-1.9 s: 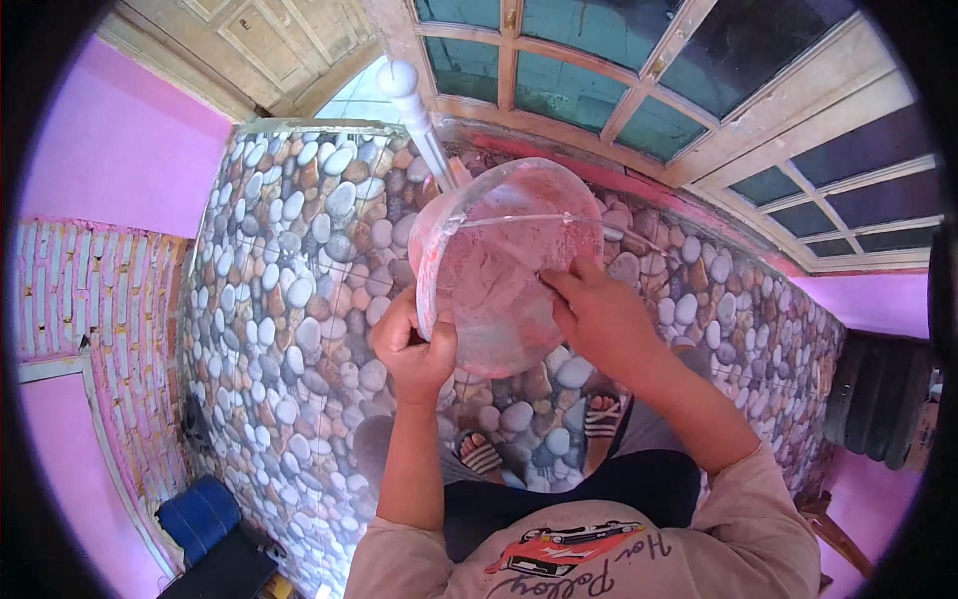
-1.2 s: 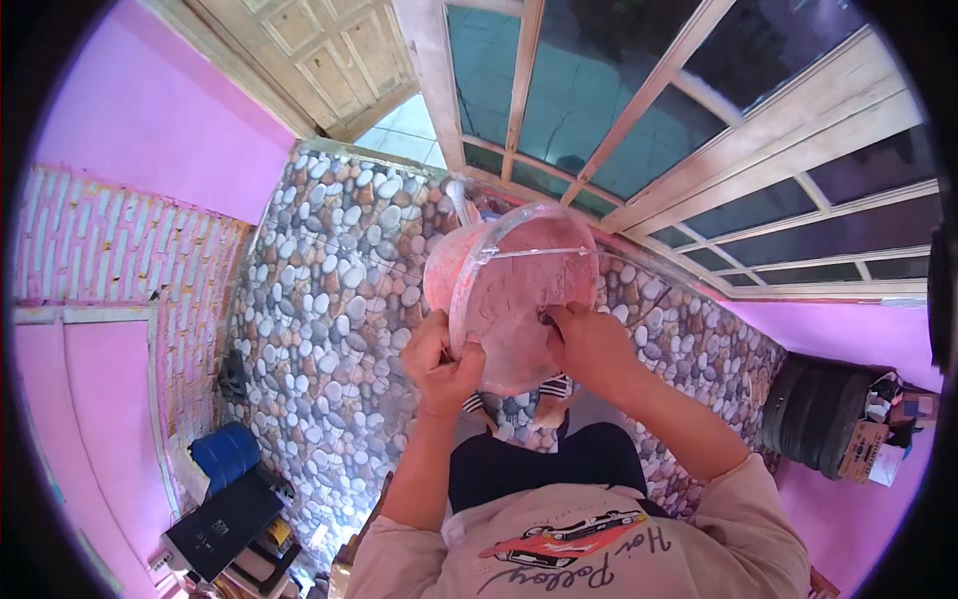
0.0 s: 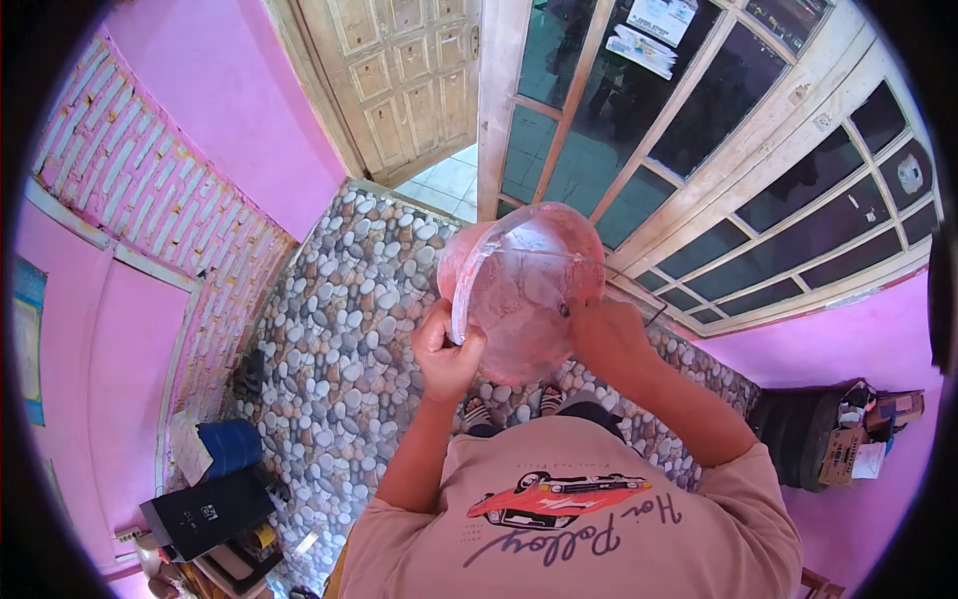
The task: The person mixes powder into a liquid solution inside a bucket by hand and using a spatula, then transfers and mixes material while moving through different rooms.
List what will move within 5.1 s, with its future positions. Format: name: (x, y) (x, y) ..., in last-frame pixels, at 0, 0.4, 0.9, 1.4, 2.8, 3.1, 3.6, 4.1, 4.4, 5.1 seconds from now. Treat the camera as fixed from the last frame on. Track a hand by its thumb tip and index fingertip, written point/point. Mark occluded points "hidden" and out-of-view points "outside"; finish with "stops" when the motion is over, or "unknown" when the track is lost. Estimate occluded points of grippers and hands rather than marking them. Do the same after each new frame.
pink plastic bucket: (522, 291) (504, 303) (505, 295) (506, 302) (406, 384) (429, 377) (471, 440) (555, 511) (626, 537) (698, 557)
black-handled putty knife: (563, 308) (522, 337) (528, 345) (524, 317) (445, 361) (457, 354) (500, 379) (543, 453) (598, 501) (658, 534)
left hand: (472, 324)/(457, 338) (460, 336)/(445, 352) (456, 332)/(444, 351) (457, 338)/(447, 353) (417, 428)/(416, 452) (436, 427)/(438, 446) (500, 466)/(506, 490) (582, 510)/(591, 524) (644, 532)/(655, 535) (709, 540)/(720, 533)
right hand: (577, 326)/(579, 309) (540, 353)/(546, 348) (547, 362)/(540, 343) (542, 342)/(535, 322) (464, 354)/(447, 347) (478, 344)/(462, 341) (513, 376)/(497, 372) (562, 438)/(543, 451) (612, 486)/(598, 500) (665, 522)/(656, 535)

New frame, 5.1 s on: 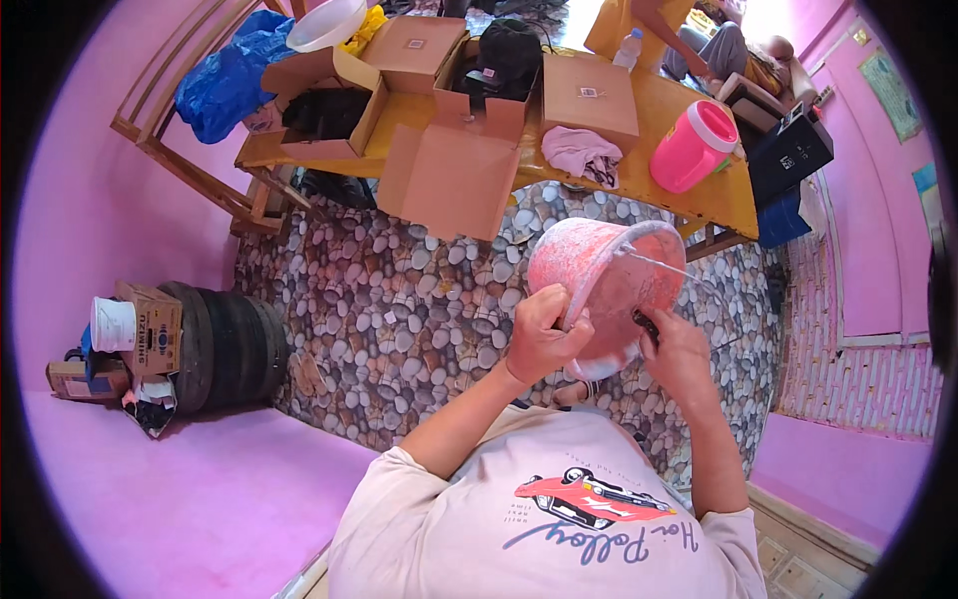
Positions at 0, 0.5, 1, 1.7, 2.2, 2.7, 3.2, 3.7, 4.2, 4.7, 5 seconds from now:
pink plastic bucket: (608, 289) (635, 292) (665, 284) (690, 296) (697, 294) (728, 297) (767, 321) (805, 365) (821, 405) (829, 424) (824, 424)
black-handled putty knife: (639, 317) (637, 347) (653, 331) (687, 331) (698, 325) (723, 323) (759, 342) (783, 374) (805, 430) (790, 443) (791, 435)
left hand: (583, 313)/(559, 322) (588, 305)/(564, 313) (604, 289)/(595, 293) (642, 291)/(629, 296) (643, 287)/(632, 289) (680, 287)/(676, 283) (734, 304)/(728, 303) (788, 343)/(786, 340) (813, 382)/(811, 373) (831, 394)/(828, 382) (826, 392)/(825, 379)
right hand: (640, 337)/(639, 316) (646, 363)/(653, 353) (659, 345)/(664, 336) (690, 363)/(691, 344) (701, 353)/(700, 336) (722, 357)/(723, 341) (756, 367)/(759, 351) (775, 397)/(780, 381) (797, 444)/(801, 439) (783, 450)/(782, 454) (787, 442)/(786, 444)

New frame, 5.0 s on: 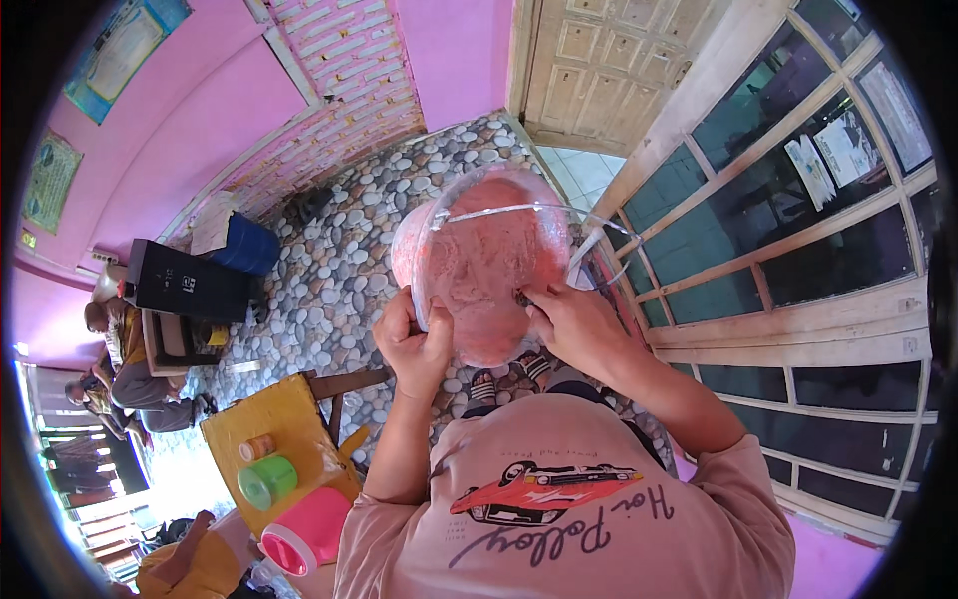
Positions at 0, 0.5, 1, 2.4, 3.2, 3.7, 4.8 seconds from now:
pink plastic bucket: (482, 262) (484, 277) (503, 282) (552, 311) (553, 309) (561, 309) (575, 354)
black-handled putty knife: (519, 297) (548, 299) (519, 319) (549, 349) (573, 341) (556, 353) (570, 386)
left hand: (437, 302)/(423, 325) (439, 316)/(419, 340) (445, 315)/(426, 340) (489, 328)/(470, 347) (490, 325)/(463, 346) (500, 332)/(481, 347) (520, 362)/(507, 375)
right hand: (538, 312)/(535, 294) (561, 326)/(565, 302) (536, 330)/(535, 319) (561, 368)/(562, 342) (577, 362)/(578, 350) (572, 368)/(570, 354) (578, 419)/(577, 393)

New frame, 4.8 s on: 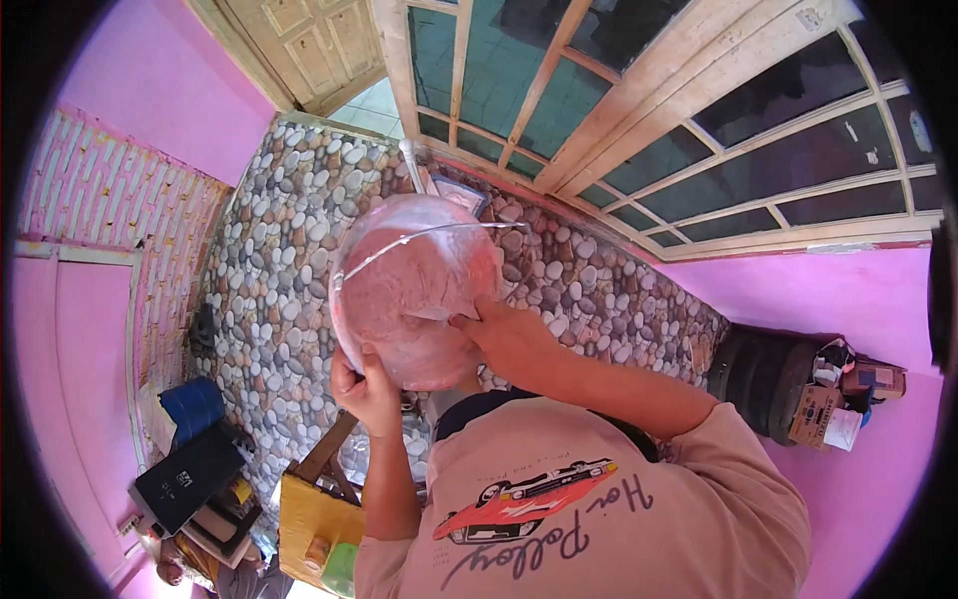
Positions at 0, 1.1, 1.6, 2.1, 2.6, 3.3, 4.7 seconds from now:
pink plastic bucket: (416, 289) (515, 289) (494, 272) (506, 247) (510, 255) (505, 253) (501, 254)
black-handled putty knife: (446, 317) (536, 308) (513, 289) (520, 259) (522, 263) (520, 260) (509, 268)
left hand: (367, 343)/(371, 363) (497, 311)/(488, 320) (482, 286)/(475, 295) (492, 253)/(487, 260) (490, 255)/(486, 261) (484, 251)/(481, 258) (488, 252)/(477, 256)
right hand: (481, 341)/(459, 319) (549, 320)/(544, 309) (525, 295)/(521, 288) (528, 267)/(527, 259) (527, 268)/(530, 264) (525, 264)/(527, 260) (517, 277)/(516, 266)

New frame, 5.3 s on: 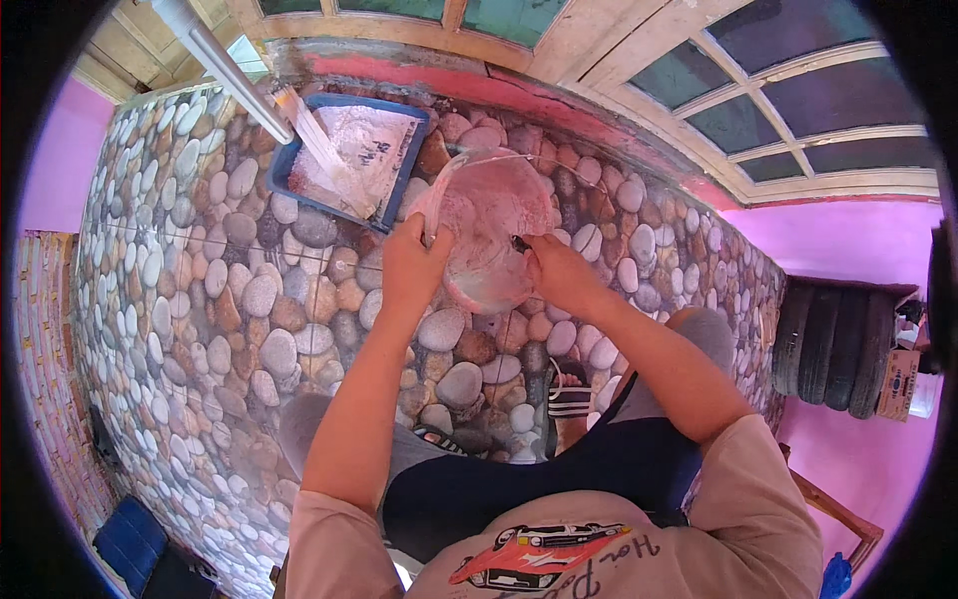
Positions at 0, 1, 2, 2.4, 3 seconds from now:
pink plastic bucket: (482, 229) (464, 225) (455, 239) (473, 236) (473, 236)
black-handled putty knife: (516, 243) (506, 241) (595, 244) (628, 202) (626, 152)
left hand: (447, 229)/(421, 243) (411, 235)/(409, 240) (384, 241)/(369, 255) (318, 236)/(305, 255) (674, 462)/(662, 426)
right hand: (531, 258)/(529, 239) (540, 238)/(536, 251) (642, 248)/(615, 267) (670, 207)/(648, 220) (659, 159)/(644, 154)

